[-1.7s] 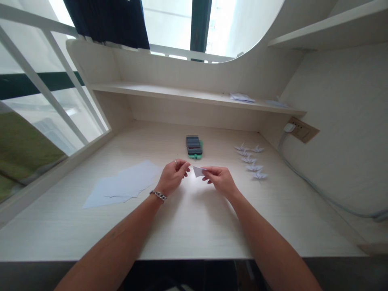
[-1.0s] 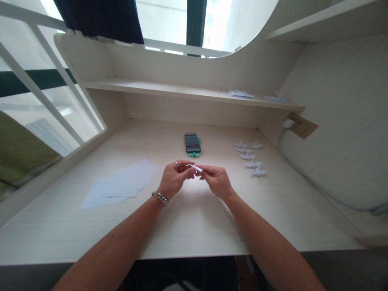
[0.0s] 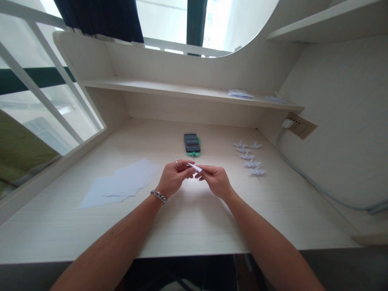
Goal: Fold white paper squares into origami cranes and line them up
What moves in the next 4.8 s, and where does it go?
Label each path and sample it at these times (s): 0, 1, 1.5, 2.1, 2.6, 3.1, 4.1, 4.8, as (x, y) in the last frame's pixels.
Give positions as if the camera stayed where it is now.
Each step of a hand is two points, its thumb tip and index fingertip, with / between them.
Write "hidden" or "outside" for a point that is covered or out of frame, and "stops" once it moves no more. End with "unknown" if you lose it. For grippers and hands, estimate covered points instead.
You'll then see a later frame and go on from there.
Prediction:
folded white paper: (196, 168) (196, 168) (196, 168) (195, 168) (195, 172) (193, 176) (192, 171) (194, 172)

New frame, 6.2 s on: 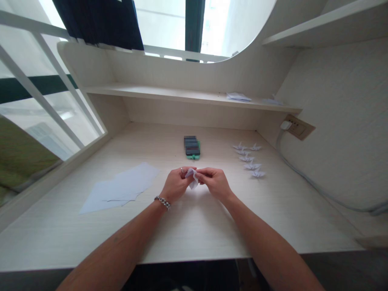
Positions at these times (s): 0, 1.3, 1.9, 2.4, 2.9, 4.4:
left hand: (199, 175)/(198, 173) (193, 172)/(193, 164) (195, 172)/(193, 164) (190, 175)/(193, 165) (191, 173)/(191, 163) (194, 179)/(198, 168)

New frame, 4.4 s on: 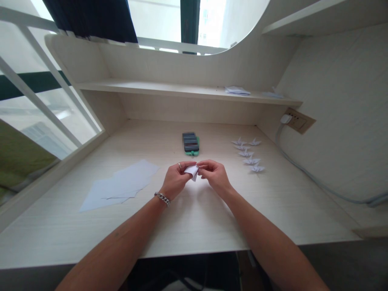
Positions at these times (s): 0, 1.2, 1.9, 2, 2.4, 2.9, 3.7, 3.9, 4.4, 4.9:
left hand: (193, 175)/(197, 164) (199, 171)/(198, 168) (198, 173)/(196, 168) (199, 171)/(196, 169) (198, 166)/(195, 170) (193, 165)/(195, 164) (196, 168)/(196, 168) stops

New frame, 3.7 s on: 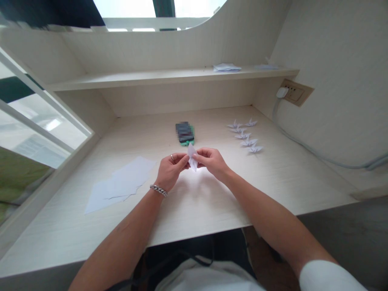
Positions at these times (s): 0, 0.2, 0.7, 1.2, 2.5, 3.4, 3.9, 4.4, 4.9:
folded white paper: (192, 158) (192, 158) (192, 160) (191, 160) (196, 167) (192, 159) (193, 157) (193, 155) (194, 153)
left hand: (190, 158)/(190, 158) (190, 158)/(189, 158) (191, 158)/(189, 158) (192, 158)/(188, 160) (198, 166)/(195, 169) (192, 159)/(188, 157) (194, 160)/(189, 155) stops
right hand: (191, 156)/(192, 158) (192, 154)/(190, 157) (191, 155)/(189, 158) (191, 156)/(188, 159) (196, 149)/(195, 152) (190, 159)/(191, 160) (191, 155)/(191, 156) (192, 153)/(192, 154) (193, 151)/(193, 153)

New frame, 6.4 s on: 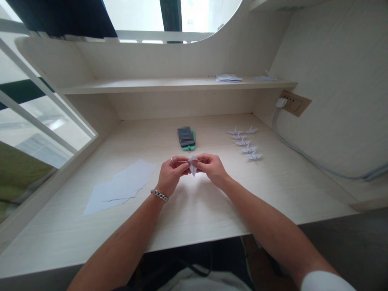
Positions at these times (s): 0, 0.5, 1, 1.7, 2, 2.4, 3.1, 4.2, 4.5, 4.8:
left hand: (191, 163)/(189, 162) (191, 163)/(189, 161) (192, 163)/(189, 164) (189, 161)/(188, 164) (189, 164)/(189, 168) stops
right hand: (192, 162)/(191, 160) (192, 164)/(194, 161) (190, 163)/(191, 165) (191, 162)/(195, 168) (191, 164)/(192, 165) (194, 161)/(195, 163) (193, 166)/(192, 169) (191, 165)/(192, 166) stops

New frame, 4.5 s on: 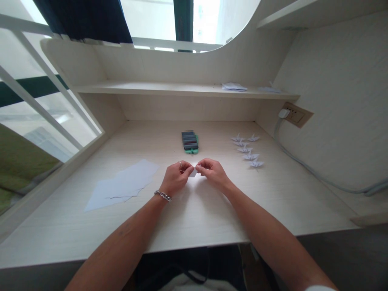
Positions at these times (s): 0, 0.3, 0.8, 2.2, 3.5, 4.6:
folded white paper: (194, 171) (194, 170) (193, 162) (192, 161) (196, 171) (196, 172)
left hand: (194, 168)/(193, 171) (193, 166)/(193, 170) (192, 161)/(188, 163) (195, 167)/(190, 168) (197, 167)/(193, 169) (197, 166)/(192, 165)
right hand: (196, 167)/(196, 169) (197, 166)/(197, 168) (193, 167)/(197, 167) (191, 174)/(192, 166) (195, 164)/(196, 164) (195, 166)/(198, 162)

